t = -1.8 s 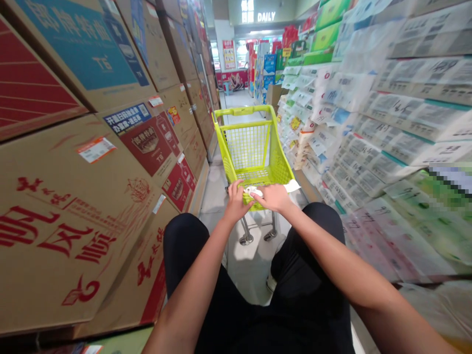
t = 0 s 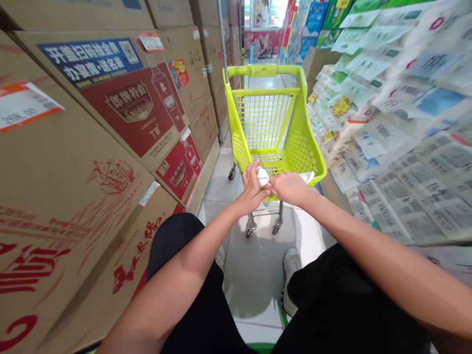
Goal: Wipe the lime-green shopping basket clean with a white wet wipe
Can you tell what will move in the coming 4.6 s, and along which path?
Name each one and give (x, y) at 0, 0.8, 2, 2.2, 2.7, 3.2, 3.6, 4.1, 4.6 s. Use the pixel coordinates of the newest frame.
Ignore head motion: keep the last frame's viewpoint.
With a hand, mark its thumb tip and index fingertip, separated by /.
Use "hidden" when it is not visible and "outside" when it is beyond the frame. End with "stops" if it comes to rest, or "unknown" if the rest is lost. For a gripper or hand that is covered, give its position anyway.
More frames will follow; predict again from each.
lime-green shopping cart: (271, 134) (271, 144) (250, 151) (250, 145) (257, 141) (264, 139) (263, 140) (269, 141) (270, 139)
white wet wipe: (274, 178) (311, 173) (294, 163) (289, 162) (295, 163) (310, 161) (311, 161) (300, 165) (299, 168)
left hand: (267, 189)/(261, 162) (271, 165)/(265, 152) (242, 162)/(241, 148) (245, 162)/(243, 149) (257, 156)/(251, 147) (269, 167)/(266, 146) (266, 168)/(267, 147) (268, 167)/(271, 150) (262, 166)/(271, 152)
right hand: (263, 186)/(268, 183) (297, 178)/(307, 184) (300, 156)/(303, 164) (291, 159)/(285, 160) (267, 158)/(268, 149) (286, 151)/(289, 157) (307, 148)/(309, 160) (291, 152)/(293, 161) (277, 161)/(279, 159)

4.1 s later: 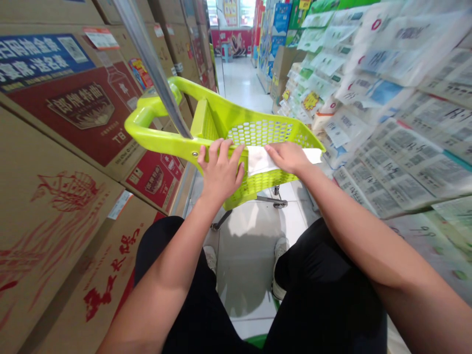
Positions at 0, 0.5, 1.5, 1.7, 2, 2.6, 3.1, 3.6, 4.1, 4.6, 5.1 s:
white wet wipe: (274, 158) (273, 162) (274, 159) (264, 157) (280, 154) (269, 156) (283, 153) (280, 154) (262, 155) (258, 157) (274, 155)
left hand: (242, 164)/(244, 147) (237, 163)/(244, 149) (233, 161)/(237, 146) (230, 160)/(233, 144) (234, 155)/(234, 141) (234, 155)/(237, 147) (235, 156)/(238, 146) (235, 157)/(237, 146) (230, 156)/(234, 144) (229, 154)/(235, 141) (237, 151)/(233, 146)
right hand: (263, 147)/(268, 156) (250, 157)/(255, 154) (258, 155)/(259, 149) (250, 162)/(250, 149) (265, 151)/(269, 151) (257, 155)/(263, 154) (279, 141)/(280, 150) (277, 143)/(280, 154) (265, 152)/(256, 149) (251, 154)/(246, 142) (257, 142)/(258, 148)

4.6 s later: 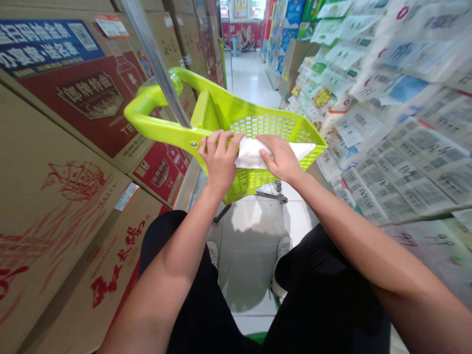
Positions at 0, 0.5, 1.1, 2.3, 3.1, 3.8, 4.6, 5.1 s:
white wet wipe: (267, 153) (283, 152) (270, 153) (272, 155) (283, 154) (276, 157) (285, 156) (294, 156)
right hand: (261, 150)/(255, 137) (267, 138)/(267, 145) (268, 145)/(266, 142) (259, 164)/(257, 140) (276, 149)/(277, 146) (267, 139)/(268, 136) (270, 138)/(273, 141) (288, 133)/(290, 146)

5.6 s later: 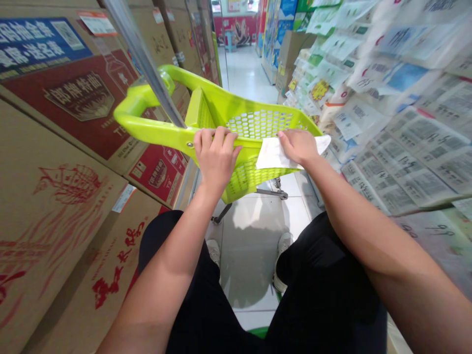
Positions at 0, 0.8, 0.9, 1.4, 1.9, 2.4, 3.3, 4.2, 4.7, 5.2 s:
lime-green shopping cart: (236, 130) (232, 129) (231, 129) (233, 129) (230, 128) (233, 129) (230, 131) (255, 123) (266, 120) (283, 122)
white wet wipe: (285, 151) (260, 152) (274, 152) (274, 154) (278, 153) (262, 151) (275, 163) (249, 176) (269, 173) (285, 177)
left hand: (238, 146)/(238, 139) (233, 144)/(236, 136) (235, 145)/(237, 135) (241, 148)/(245, 138) (236, 146)/(238, 138) (234, 145)/(237, 137) (208, 141)/(194, 117) (229, 149)/(224, 138) (233, 154)/(234, 142) (241, 152)/(235, 146)
right hand: (276, 133)/(277, 143) (259, 153)/(255, 135) (270, 141)/(267, 134) (271, 140)/(265, 139) (278, 143)/(273, 136) (255, 158)/(251, 135) (279, 158)/(284, 161) (266, 171)/(267, 176) (305, 135)/(298, 138) (252, 174)/(258, 169)

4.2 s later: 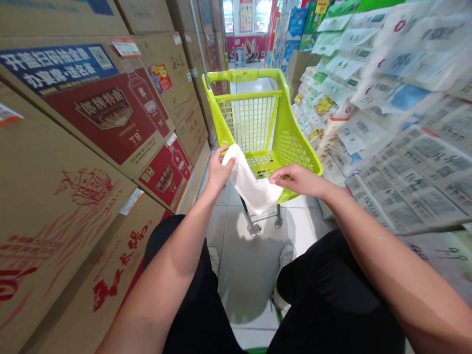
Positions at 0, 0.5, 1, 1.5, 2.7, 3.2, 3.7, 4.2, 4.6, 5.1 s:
lime-green shopping cart: (260, 136) (270, 134) (287, 136) (284, 142) (280, 139) (276, 140) (276, 143) (276, 143) (273, 136) (271, 142)
white wet wipe: (252, 187) (272, 184) (287, 189) (274, 198) (266, 199) (268, 197) (259, 202) (254, 206) (267, 185) (285, 183)
left hand: (234, 159)/(230, 149) (237, 165)/(239, 153) (246, 163)/(240, 157) (244, 162)/(244, 154) (242, 175)/(246, 151) (231, 167)/(231, 146) (228, 163)/(233, 146) (239, 189)/(225, 194) (236, 186)/(218, 193) (254, 193)/(238, 205)
right hand: (269, 183)/(270, 188) (308, 149)/(301, 151) (255, 186)/(261, 180) (257, 196)/(264, 195) (237, 191)/(244, 189) (245, 194)/(254, 194) (248, 196)/(258, 196) (266, 191)/(272, 197) (296, 141)/(298, 153) (251, 196)/(261, 202)

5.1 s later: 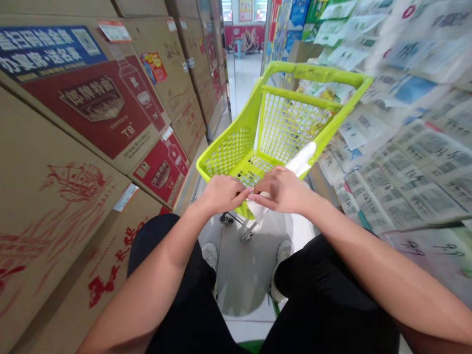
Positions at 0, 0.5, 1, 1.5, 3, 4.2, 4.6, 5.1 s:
lime-green shopping cart: (270, 136) (271, 136) (266, 133) (269, 131) (266, 135) (276, 129) (282, 131) (283, 131)
white wet wipe: (284, 179) (277, 182) (288, 167) (309, 142) (307, 136) (281, 152) (281, 158) (287, 157)
left hand: (252, 189)/(236, 201) (245, 187)/(233, 196) (227, 176)/(219, 183) (252, 176)/(239, 179) (218, 170)/(216, 169) (225, 168)/(223, 167) (234, 170)/(237, 155) (240, 172)/(232, 162)
right hand: (249, 192)/(259, 198) (248, 192)/(254, 197) (259, 168)/(261, 172) (289, 144)/(287, 146) (290, 145)/(294, 128) (271, 152)/(274, 143) (250, 163)/(256, 154) (254, 162)/(259, 155)

